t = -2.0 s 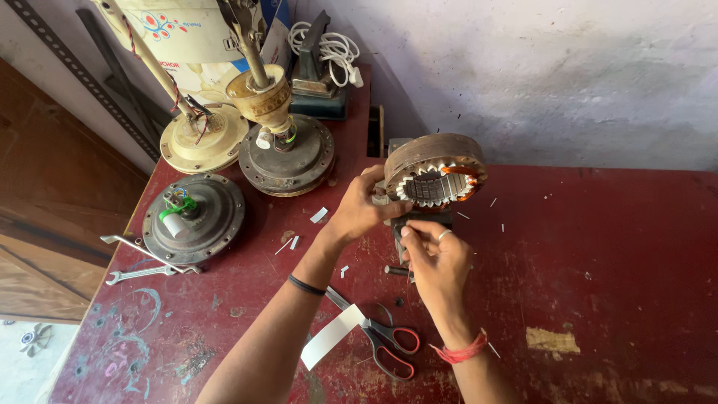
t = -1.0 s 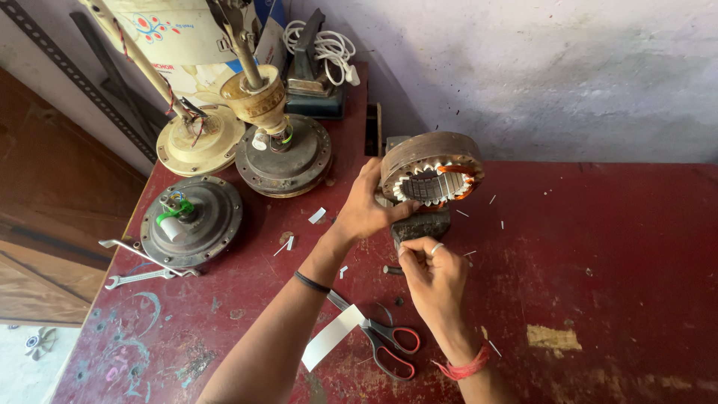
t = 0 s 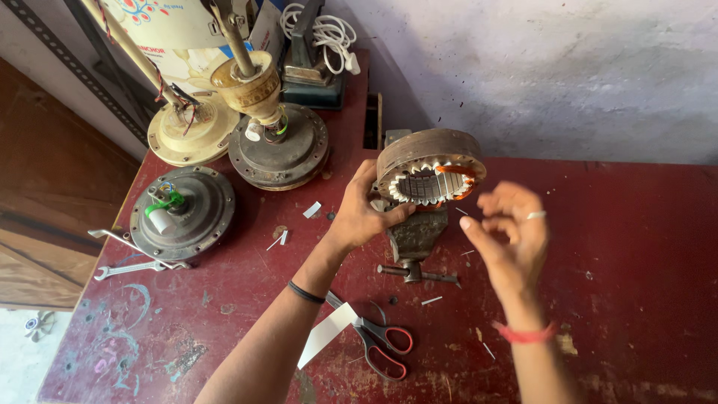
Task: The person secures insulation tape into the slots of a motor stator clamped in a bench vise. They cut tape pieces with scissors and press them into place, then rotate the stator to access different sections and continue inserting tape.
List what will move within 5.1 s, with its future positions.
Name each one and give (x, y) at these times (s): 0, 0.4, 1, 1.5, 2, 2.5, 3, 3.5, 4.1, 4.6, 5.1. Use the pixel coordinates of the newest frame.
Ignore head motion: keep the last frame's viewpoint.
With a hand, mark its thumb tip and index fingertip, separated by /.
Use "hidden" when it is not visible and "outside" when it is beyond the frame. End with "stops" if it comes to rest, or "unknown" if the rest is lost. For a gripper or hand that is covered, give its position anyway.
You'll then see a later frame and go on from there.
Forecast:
motor stator ring: (431, 168) (433, 161) (433, 161) (429, 170) (428, 187) stops
red and black scissors: (365, 329) (365, 329) (365, 329) (365, 329) (365, 329) (365, 329) (365, 331) (409, 332) (527, 350) (415, 276) (410, 266)
small white insulation piece: (312, 209) (312, 209) (312, 209) (312, 209) (312, 209) (312, 209) hidden hidden (319, 215) (375, 200) (387, 211)
left hand: (413, 208)/(403, 163) (415, 206)/(404, 163) (414, 211)/(410, 179) (412, 213)/(410, 175) (293, 248)/(283, 217) (317, 229)/(312, 206) (310, 228)/(327, 212) (314, 235)/(316, 229) (316, 220)/(322, 216) (375, 224)/(380, 215) (386, 237)/(392, 222)
right hand: (466, 216)/(496, 185) (424, 205)/(425, 169) (427, 208)/(427, 177) (428, 212)/(427, 176) (504, 289)/(504, 269) (464, 315)/(467, 302) (388, 354)/(391, 329) (427, 365)/(423, 336) (561, 399)/(544, 363) (396, 336)/(418, 286) (384, 311)/(410, 274)

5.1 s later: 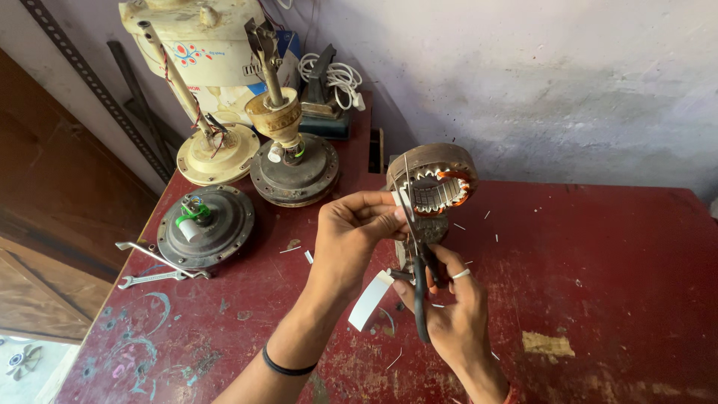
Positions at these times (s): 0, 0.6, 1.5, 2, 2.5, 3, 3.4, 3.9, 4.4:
red and black scissors: (417, 256) (418, 254) (412, 264) (409, 266) (403, 266) (399, 272) (514, 274) (541, 311) (532, 292)
small white insulation piece: (399, 200) (401, 201) (398, 208) (395, 217) (390, 218) (378, 220) (296, 236) hidden hidden
left hand: (401, 212)/(405, 202) (405, 215)/(408, 203) (399, 222)/(400, 205) (398, 230)/(395, 209) (392, 231)/(386, 207) (381, 232)/(381, 213) (300, 232)/(304, 238) (279, 260)/(281, 250) (349, 284)/(342, 267)
right hand: (399, 285)/(419, 254) (399, 288)/(417, 254) (394, 291)/(409, 266) (393, 295)/(406, 269) (390, 294)/(402, 271) (388, 299)/(398, 282) (495, 303)/(528, 293) (535, 335)/(558, 341) (527, 316)/(546, 317)

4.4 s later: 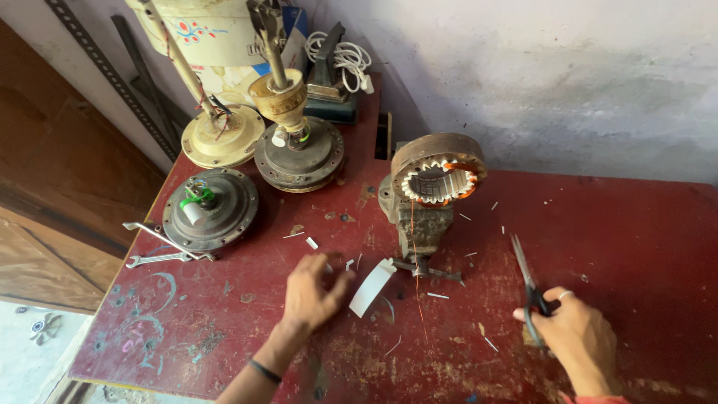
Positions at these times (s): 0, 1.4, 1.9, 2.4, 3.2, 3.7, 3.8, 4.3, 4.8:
red and black scissors: (530, 290) (550, 274) stops
long white insulation strip: (371, 286) (265, 221) (272, 234) (278, 237) stops
small white insulation piece: hidden hidden hidden hidden hidden hidden hidden (432, 223) (442, 201)
left hand: (346, 274)/(340, 257) (272, 253)/(264, 253) (267, 263)/(264, 253) (230, 264)/(237, 252) (324, 226)/(342, 227) (382, 231)/(384, 234) (399, 230)/(403, 229) (424, 215)/(429, 215) (443, 206)/(446, 192)
right hand: (523, 312)/(542, 313) (446, 244)/(443, 222) (444, 337)/(453, 307) (374, 342)/(357, 322) (294, 398)/(292, 352) (398, 267)/(403, 247) (404, 257)/(411, 236) (434, 233)/(437, 211) (452, 217)/(455, 194)

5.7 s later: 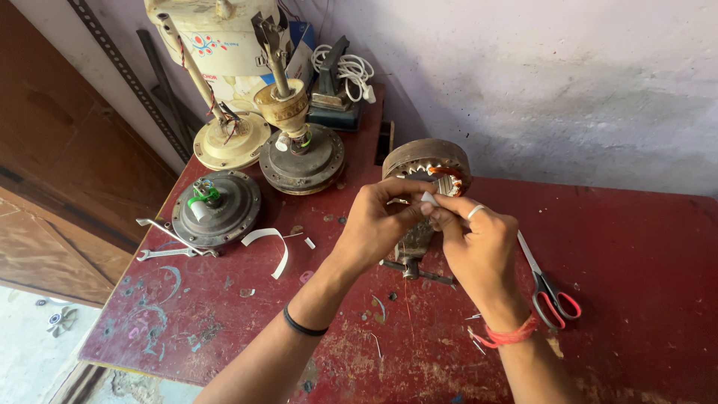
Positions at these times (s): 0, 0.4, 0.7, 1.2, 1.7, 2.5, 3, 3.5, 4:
small white insulation piece: (430, 200) (434, 197) (440, 189) (440, 195) (441, 199) (438, 214) (437, 210) (442, 203) (449, 204)
left hand: (430, 206)/(433, 191) (429, 200)/(433, 190) (430, 195)/(436, 182) (434, 203)/(439, 186) (434, 209)/(439, 202) (438, 219)/(439, 219) (432, 216)/(435, 223) (429, 218)/(425, 229) (440, 225)/(436, 228)
right hand: (437, 206)/(435, 190) (437, 204)/(436, 190) (452, 194)/(451, 180) (446, 197)/(449, 188) (442, 201)/(447, 191) (444, 206)/(444, 208) (446, 200)/(441, 200) (443, 214)/(438, 213) (450, 214)/(445, 205)

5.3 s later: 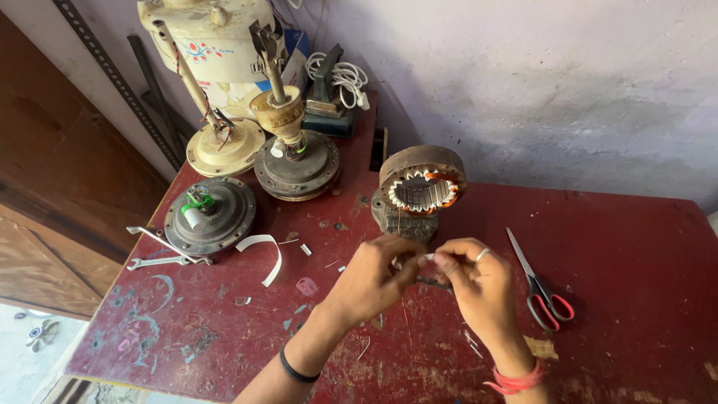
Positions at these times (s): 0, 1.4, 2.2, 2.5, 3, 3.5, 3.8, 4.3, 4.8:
small white insulation piece: (430, 257) (409, 199) (408, 208) (410, 206) (421, 203) (406, 207) (405, 207) (406, 213) (403, 217)
left hand: (422, 263)/(424, 256) (392, 205)/(394, 202) (396, 206)/(400, 223) (398, 205)/(405, 218) (370, 186)/(363, 164) (397, 224)/(384, 154) (397, 220)/(392, 160) (399, 222)/(397, 176) (395, 226)/(400, 186)
right hand: (439, 257)/(436, 254) (408, 199)/(416, 197) (422, 204)/(413, 204) (426, 201)/(416, 201) (427, 206)/(430, 197) (412, 210)/(414, 201) (412, 212)/(414, 204) (412, 216)/(414, 208) (408, 220)/(414, 217)

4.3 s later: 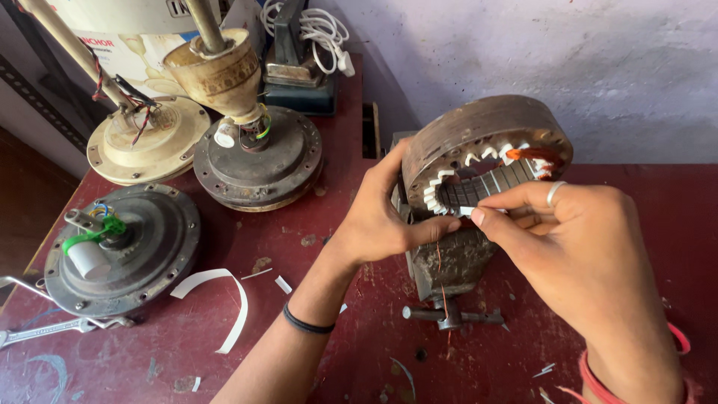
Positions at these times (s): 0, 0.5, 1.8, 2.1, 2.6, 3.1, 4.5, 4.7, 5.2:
small white insulation piece: (468, 211) (461, 219) (456, 240) (447, 246) (467, 241) (470, 237) (452, 247) (452, 254) (448, 261)
left hand: (456, 228)/(449, 146) (449, 236)/(450, 163) (440, 244)/(438, 157) (440, 244)/(436, 155) (455, 239)/(452, 157) (459, 228)/(453, 161) (438, 232)/(440, 164) (431, 237)/(440, 165) (453, 230)/(449, 152)
right hand: (484, 215)/(483, 201) (473, 222)/(479, 217) (458, 242)/(453, 191) (458, 250)/(451, 198) (470, 250)/(466, 218) (475, 243)/(476, 233) (459, 248)/(452, 197) (456, 248)/(453, 193) (452, 260)/(449, 184)

